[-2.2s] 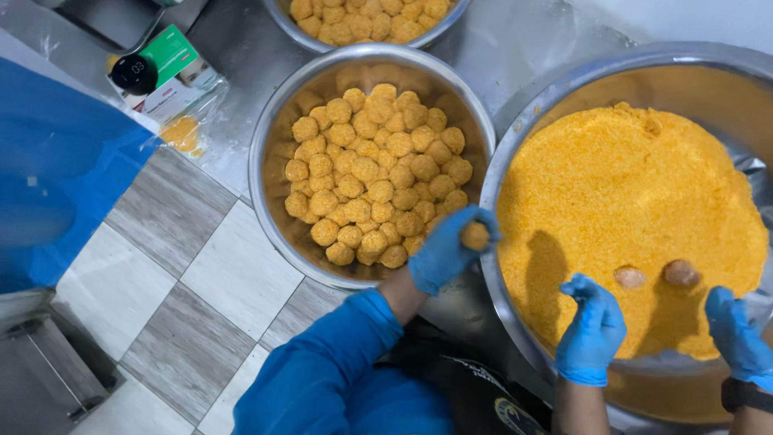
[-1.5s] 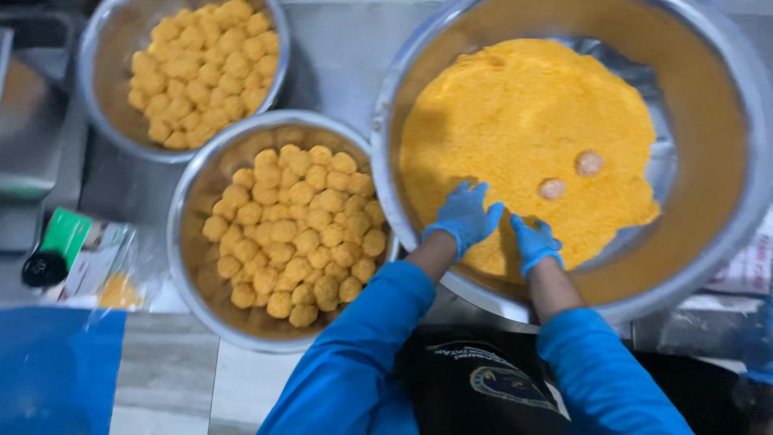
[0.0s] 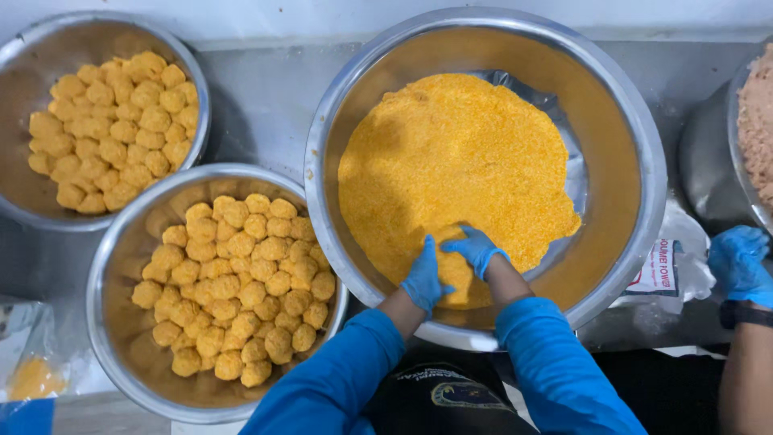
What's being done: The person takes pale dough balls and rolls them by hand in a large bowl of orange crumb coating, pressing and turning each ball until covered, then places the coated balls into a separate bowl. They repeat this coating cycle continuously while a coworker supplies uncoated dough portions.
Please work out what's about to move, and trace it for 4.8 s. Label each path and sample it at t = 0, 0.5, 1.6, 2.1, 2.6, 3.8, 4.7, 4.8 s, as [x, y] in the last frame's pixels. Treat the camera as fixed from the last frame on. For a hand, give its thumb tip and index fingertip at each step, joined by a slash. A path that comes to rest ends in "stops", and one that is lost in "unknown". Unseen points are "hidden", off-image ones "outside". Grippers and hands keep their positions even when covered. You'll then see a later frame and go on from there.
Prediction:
dough ball: [451, 245] [461, 281] [432, 284] [442, 283] [449, 287] [420, 284] hidden hidden
left hand: [431, 237]/[447, 240] [454, 267]/[454, 253] [414, 252]/[434, 247] [423, 246]/[450, 256] [424, 250]/[451, 262] [407, 258]/[434, 255] [378, 272]/[377, 260] [427, 259]/[413, 236]
right hand: [439, 243]/[450, 220] [488, 263]/[459, 254] [459, 260]/[438, 259] [479, 267]/[455, 257] [475, 266]/[457, 257] [448, 285]/[433, 281] [423, 274]/[438, 249] [428, 271]/[455, 241]

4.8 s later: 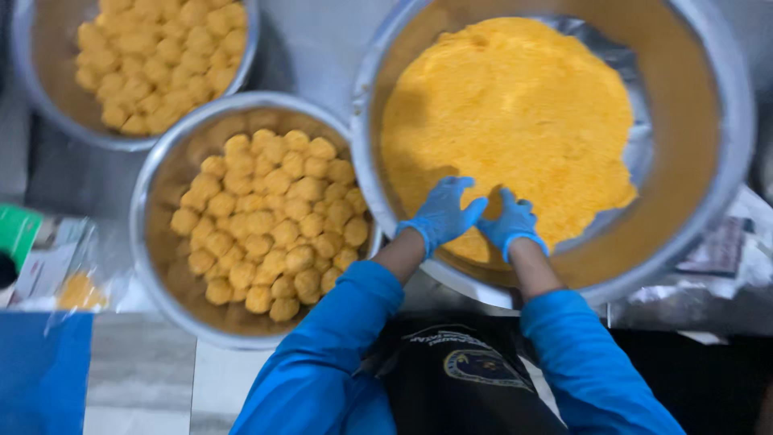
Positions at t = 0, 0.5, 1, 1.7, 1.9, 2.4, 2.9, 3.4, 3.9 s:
dough ball: hidden hidden hidden hidden [500, 232] [497, 239] [498, 226] [494, 221] [489, 217]
left hand: [479, 198]/[465, 174] [539, 150]/[539, 148] [484, 182]/[473, 189] [507, 203]/[512, 201] [480, 203]/[504, 206] [480, 204]/[503, 217] [483, 195]/[509, 215] [502, 191]/[514, 208] [494, 206]/[496, 209]
right hand: [473, 216]/[504, 189] [573, 152]/[549, 142] [534, 126]/[564, 109] [541, 204]/[512, 193] [541, 211]/[513, 209] [527, 221]/[509, 213] [530, 217]/[512, 206] [528, 197]/[506, 193] [520, 199]/[486, 199]

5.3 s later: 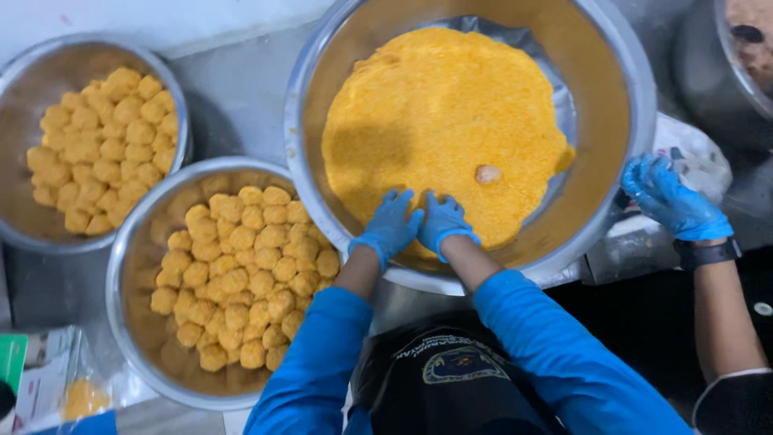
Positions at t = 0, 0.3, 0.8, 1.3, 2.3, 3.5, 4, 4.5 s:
dough ball: [487, 174] [487, 174] [487, 174] [478, 182] [459, 201] [454, 204] [452, 202] [427, 200]
left hand: [416, 209]/[407, 193] [453, 192]/[440, 189] [449, 177]/[444, 173] [435, 187]/[431, 194] [435, 170]/[460, 174] [425, 171]/[451, 174] [422, 177]/[449, 181] [398, 184]/[419, 180]
right hand: [412, 219]/[429, 195] [451, 179]/[445, 183] [496, 169]/[487, 181] [443, 165]/[465, 140] [486, 177]/[470, 174] [464, 169]/[447, 177] [468, 174]/[455, 177] [449, 176]/[460, 167]

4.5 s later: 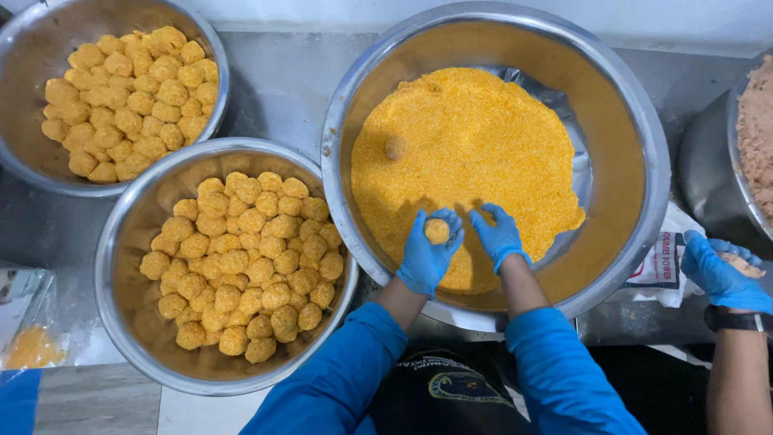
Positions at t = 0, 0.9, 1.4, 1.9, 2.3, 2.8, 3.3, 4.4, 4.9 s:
dough ball: [437, 231] [463, 226] [473, 235] [467, 232] [462, 230] [203, 269] hidden hidden hidden
dough ball: [394, 149] [394, 149] [394, 149] [394, 149] [394, 149] [394, 149] [394, 149] hidden [420, 167]
left hand: [419, 211]/[441, 212] [440, 204]/[463, 210] [459, 209]/[474, 218] [480, 217]/[488, 221] [440, 206]/[462, 208] [159, 256]/[197, 255] [304, 184]/[311, 181] [364, 105]/[364, 110] [401, 150]/[422, 150]
right hand: [469, 214]/[479, 208] [496, 209]/[475, 208] [502, 220]/[480, 213] [510, 224]/[490, 213] [492, 210]/[480, 205] [465, 215]/[450, 220] [440, 202]/[445, 197] [375, 95]/[386, 74] [422, 152]/[422, 143]

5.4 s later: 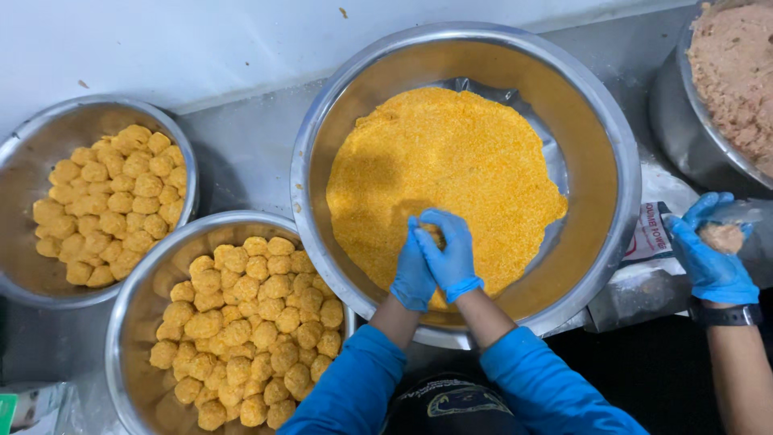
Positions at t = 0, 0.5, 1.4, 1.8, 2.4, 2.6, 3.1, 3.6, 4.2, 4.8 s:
dough ball: [430, 236] [433, 262] [442, 254] [443, 261] [448, 261] [450, 262] [447, 259] [450, 264] [261, 333] hidden
left hand: [412, 221]/[435, 219] [405, 235]/[428, 222] [428, 229]/[448, 233] [424, 231]/[446, 228] [418, 235]/[443, 233] [431, 236]/[442, 229] [424, 235]/[438, 227] [427, 241]/[440, 230] [239, 321]/[250, 311] [441, 255]/[421, 244]
right hand: [430, 229]/[430, 222] [453, 238]/[436, 244] [467, 236]/[448, 230] [470, 238]/[452, 235] [446, 240]/[436, 241] [471, 239]/[452, 236] [468, 234]/[445, 240] [480, 235]/[447, 249] [463, 257]/[456, 260] [449, 250]/[457, 249]

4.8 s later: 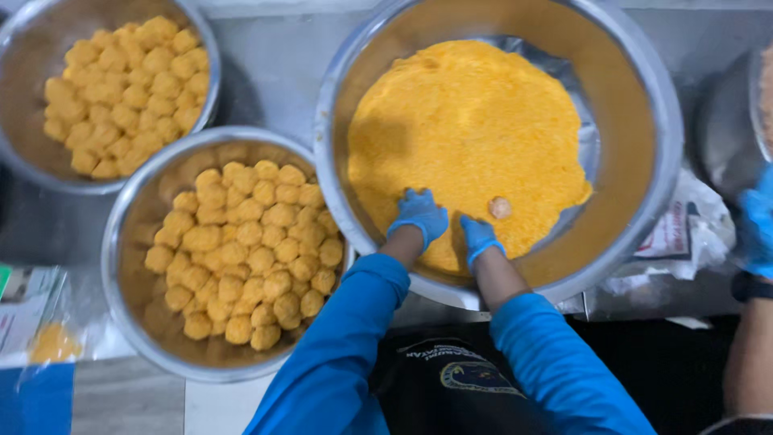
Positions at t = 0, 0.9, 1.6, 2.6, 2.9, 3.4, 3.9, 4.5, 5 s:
dough ball: [500, 208] [467, 188] [471, 207] [457, 217] [448, 214] [457, 213] [454, 217] [375, 229] [310, 240]
left hand: [448, 208]/[430, 194] [453, 187]/[468, 196] [459, 187]/[482, 189] [440, 184]/[460, 193] [431, 182]/[458, 194] [437, 183]/[460, 191] [433, 186]/[456, 191] [445, 202]/[446, 189] [294, 236]/[323, 217]
right hand: [457, 205]/[464, 208] [454, 199]/[465, 178] [497, 196]/[480, 186] [490, 203]/[461, 195] [484, 197]/[460, 194] [486, 201]/[460, 193] [481, 203]/[456, 202] [465, 194]/[447, 203] [433, 200]/[423, 205]

